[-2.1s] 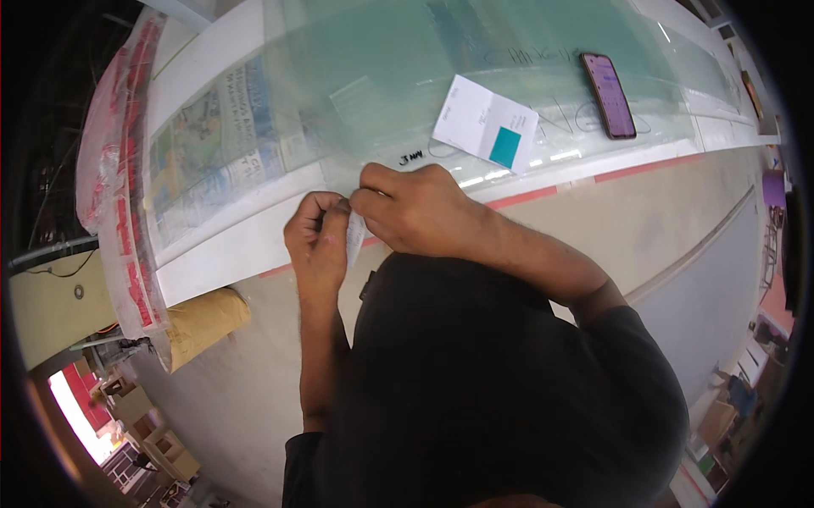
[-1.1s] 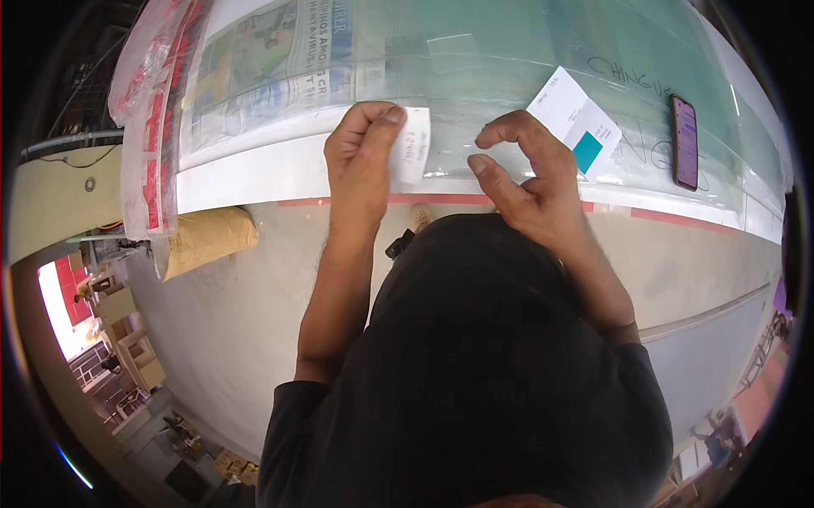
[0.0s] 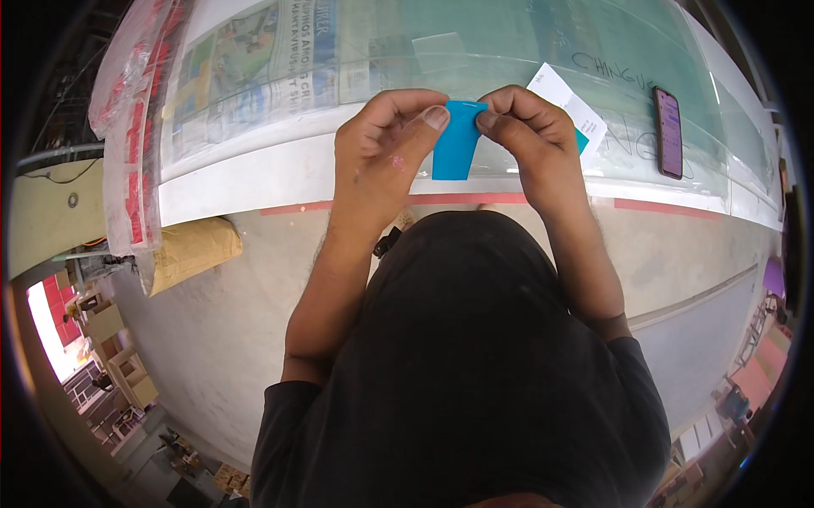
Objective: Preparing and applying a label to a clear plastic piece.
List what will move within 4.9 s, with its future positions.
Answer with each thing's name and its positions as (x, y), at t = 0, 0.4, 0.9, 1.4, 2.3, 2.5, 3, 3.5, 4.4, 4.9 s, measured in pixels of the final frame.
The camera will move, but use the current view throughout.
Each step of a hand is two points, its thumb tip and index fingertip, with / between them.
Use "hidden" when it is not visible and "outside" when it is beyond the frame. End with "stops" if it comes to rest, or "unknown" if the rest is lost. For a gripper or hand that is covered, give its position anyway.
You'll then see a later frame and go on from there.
blue label with white backing: (457, 141) (456, 145) (465, 104) (424, 136) (470, 157) (473, 136) (466, 126) (447, 119) (437, 129) (445, 137)
left hand: (434, 108)/(434, 102) (458, 106)/(457, 108) (455, 111)/(454, 109) (457, 116)/(458, 115) (478, 125)/(476, 133) (467, 121)/(468, 125) (460, 113)/(459, 116) (468, 122)/(463, 119) (460, 130)/(455, 134) (465, 140)/(461, 142)
right hand: (484, 115)/(477, 120) (481, 123)/(477, 133) (477, 124)/(481, 105) (481, 130)/(486, 116) (485, 152)/(506, 141) (490, 134)/(503, 118) (490, 127)/(488, 121) (487, 122)/(487, 118) (484, 136)/(473, 118) (489, 149)/(483, 134)

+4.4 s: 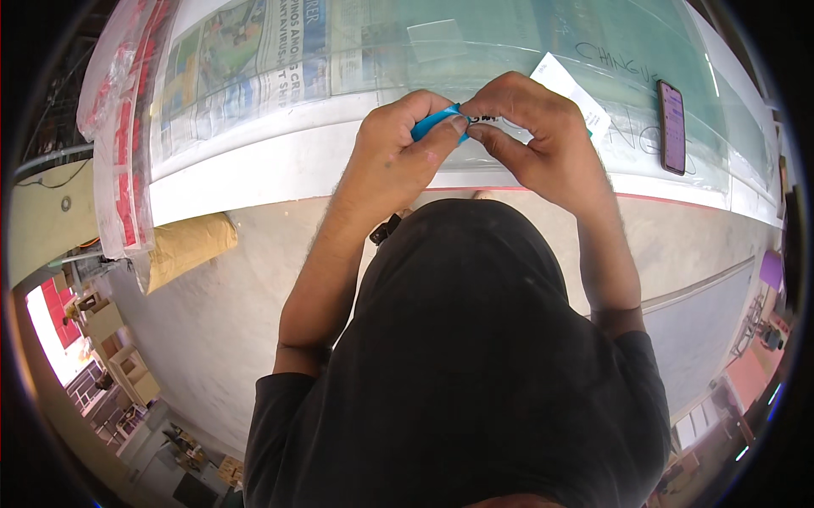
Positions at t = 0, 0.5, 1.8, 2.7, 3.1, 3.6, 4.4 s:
blue label with white backing: (435, 122) (443, 130) (452, 125) (440, 123) (443, 137) (457, 134) (453, 134)
left hand: (459, 123)/(454, 127) (464, 134)/(460, 135) (471, 125)/(463, 124) (454, 128)/(449, 119) (460, 136)/(464, 123) (462, 137)/(467, 123) (461, 119)/(459, 106)
right hand: (484, 130)/(473, 111) (489, 144)/(484, 128) (495, 130)/(500, 121) (483, 132)/(483, 123) (487, 138)/(487, 127) (493, 141)/(483, 126) (481, 130)/(471, 121)

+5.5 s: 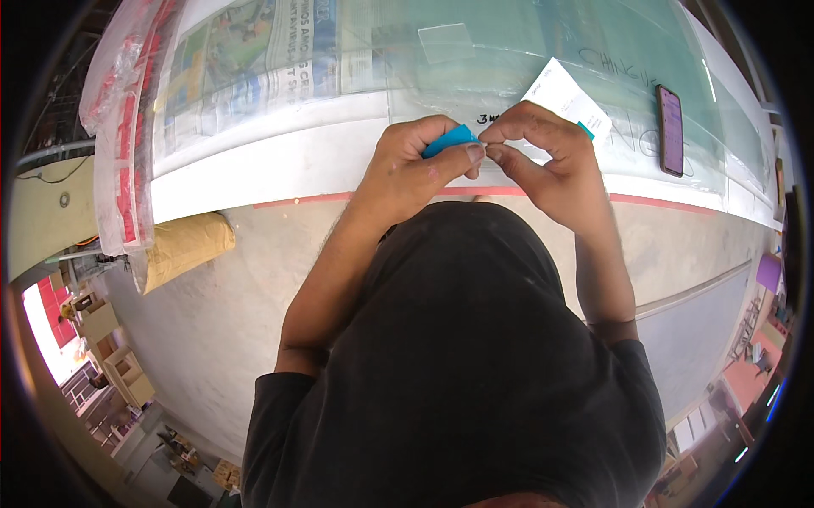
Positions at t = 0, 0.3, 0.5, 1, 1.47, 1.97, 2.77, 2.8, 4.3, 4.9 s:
blue label with white backing: (449, 140) (450, 158) (458, 174) (449, 140) (491, 130) (489, 125) (483, 133) (484, 133) (506, 158) (546, 162)
left hand: (472, 150)/(470, 158) (471, 172)/(467, 171) (478, 183)/(475, 174) (464, 146)/(465, 151) (506, 135)/(487, 80) (493, 137)/(484, 120) (472, 138)/(458, 109) (469, 139)/(455, 109) (483, 188)/(482, 178) (472, 138)/(452, 86)
right hand: (496, 148)/(492, 141) (495, 164)/(490, 163) (499, 178)/(497, 179) (552, 216)/(559, 212) (578, 172)/(581, 151) (519, 118)/(515, 130) (512, 114)/(516, 143) (512, 114)/(517, 146) (502, 183)/(502, 184) (567, 164)/(568, 168)

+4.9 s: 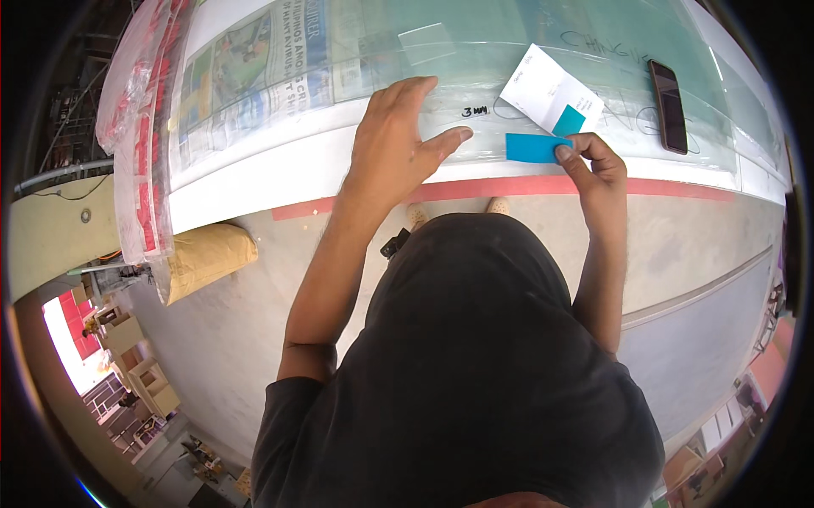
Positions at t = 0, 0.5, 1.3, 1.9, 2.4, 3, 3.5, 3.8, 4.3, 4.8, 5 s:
blue label with white backing: (538, 149) (533, 150) (407, 114) (428, 107) (453, 87) (452, 102) (448, 107) (453, 105) (454, 103) (464, 104) (469, 104)
clear plastic piece marked 3mm: (474, 112) (448, 118) (417, 128) (447, 122) (457, 105) (451, 112) (460, 119) (465, 117) (468, 115) (480, 118) (484, 118)
left hand: (459, 131)/(434, 83) (431, 132)/(425, 92) (373, 136)/(354, 95) (397, 130)/(412, 106) (408, 112)/(423, 96) (414, 113)/(422, 90) (411, 110)/(418, 98) (418, 110)/(425, 97) (416, 106)/(424, 95) (431, 105)/(435, 95) (435, 106)/(438, 96)
right hand: (559, 148)/(561, 152) (553, 149)/(555, 153) (432, 104)/(440, 98) (454, 96)/(465, 89) (486, 81)/(495, 78) (479, 101)/(498, 99) (489, 95)/(500, 98) (496, 90)/(504, 94) (498, 90)/(507, 93) (511, 91)/(508, 81) (514, 92)/(510, 83)

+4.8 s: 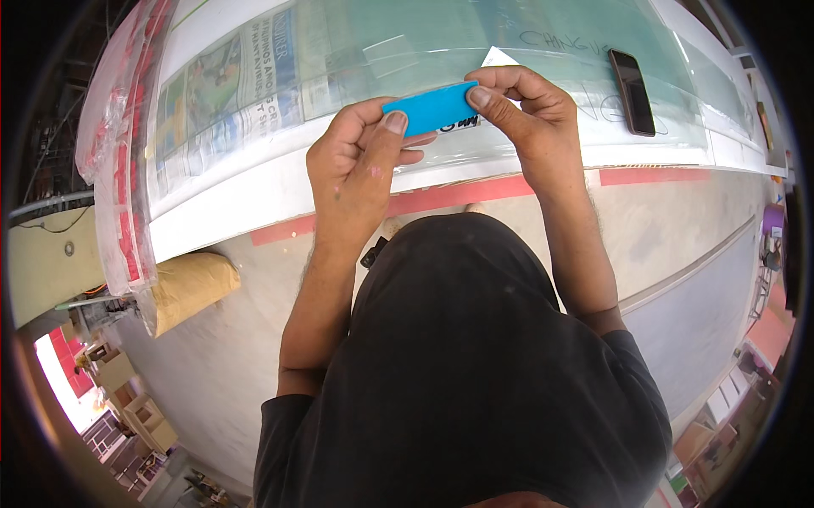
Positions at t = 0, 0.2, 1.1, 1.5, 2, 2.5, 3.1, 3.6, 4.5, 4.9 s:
blue label with white backing: (430, 109) (435, 109) (444, 111) (429, 110) (408, 112) (398, 112) (410, 121) (413, 120) (403, 162) (408, 157)
clear plastic piece marked 3mm: (446, 121) (450, 121) (449, 127) (445, 121) (419, 124) (409, 124) (420, 134) (408, 116) (413, 169) (413, 174)
left hand: (398, 113)/(401, 103) (402, 114)/(405, 104) (389, 99)/(407, 105) (366, 89)/(397, 102) (398, 110)/(398, 111) (386, 111)/(388, 112) (401, 124)/(398, 121) (405, 130)/(399, 116) (389, 149)/(409, 152) (388, 133)/(437, 136)
right hand: (474, 92)/(471, 83) (477, 93)/(473, 85) (486, 89)/(473, 88) (475, 83)/(462, 82) (459, 68)/(435, 77) (431, 98)/(427, 100) (441, 107)/(437, 101) (440, 114)/(439, 96) (423, 145)/(422, 138) (433, 128)/(432, 120)

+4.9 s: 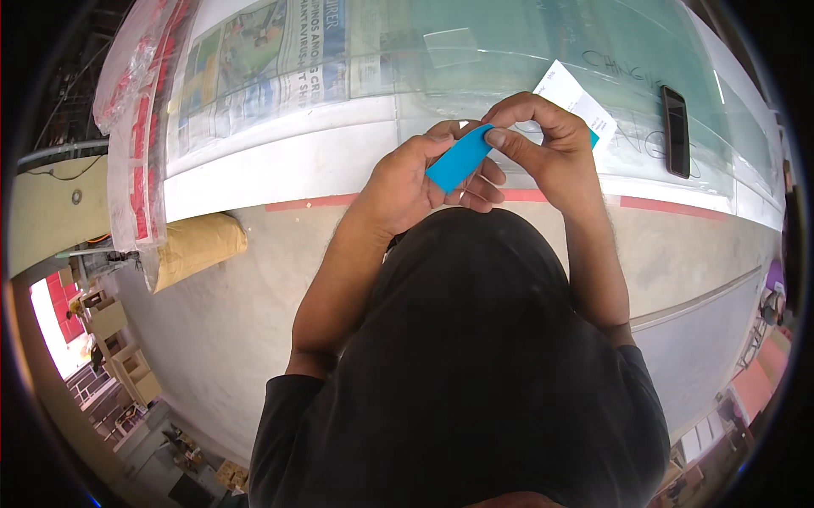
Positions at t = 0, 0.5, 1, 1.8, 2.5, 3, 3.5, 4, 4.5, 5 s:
blue label with white backing: (460, 159) (489, 115) (509, 111) (458, 141) (446, 119) (463, 85) (456, 73) (446, 76) (498, 99) (433, 118)
clear plastic piece marked 3mm: (462, 177) (417, 124) (406, 104) (419, 109) (439, 110) (461, 89) (456, 61) (424, 45) (403, 86) (416, 106)
left hand: (445, 131)/(491, 142) (399, 101)/(434, 79) (364, 77)/(418, 58) (381, 68)/(430, 81) (436, 60)/(463, 81) (439, 96)/(442, 92) (441, 85)/(449, 75) (412, 70)/(439, 54) (373, 72)/(417, 66) (395, 65)/(449, 101)
right hand: (491, 135)/(492, 127) (523, 101)/(524, 103) (544, 99)/(544, 101) (491, 112)/(495, 111) (472, 100)/(475, 100) (496, 75)/(498, 77) (487, 87)/(482, 88) (471, 90)/(470, 92) (531, 81)/(532, 77) (466, 96)/(469, 92)

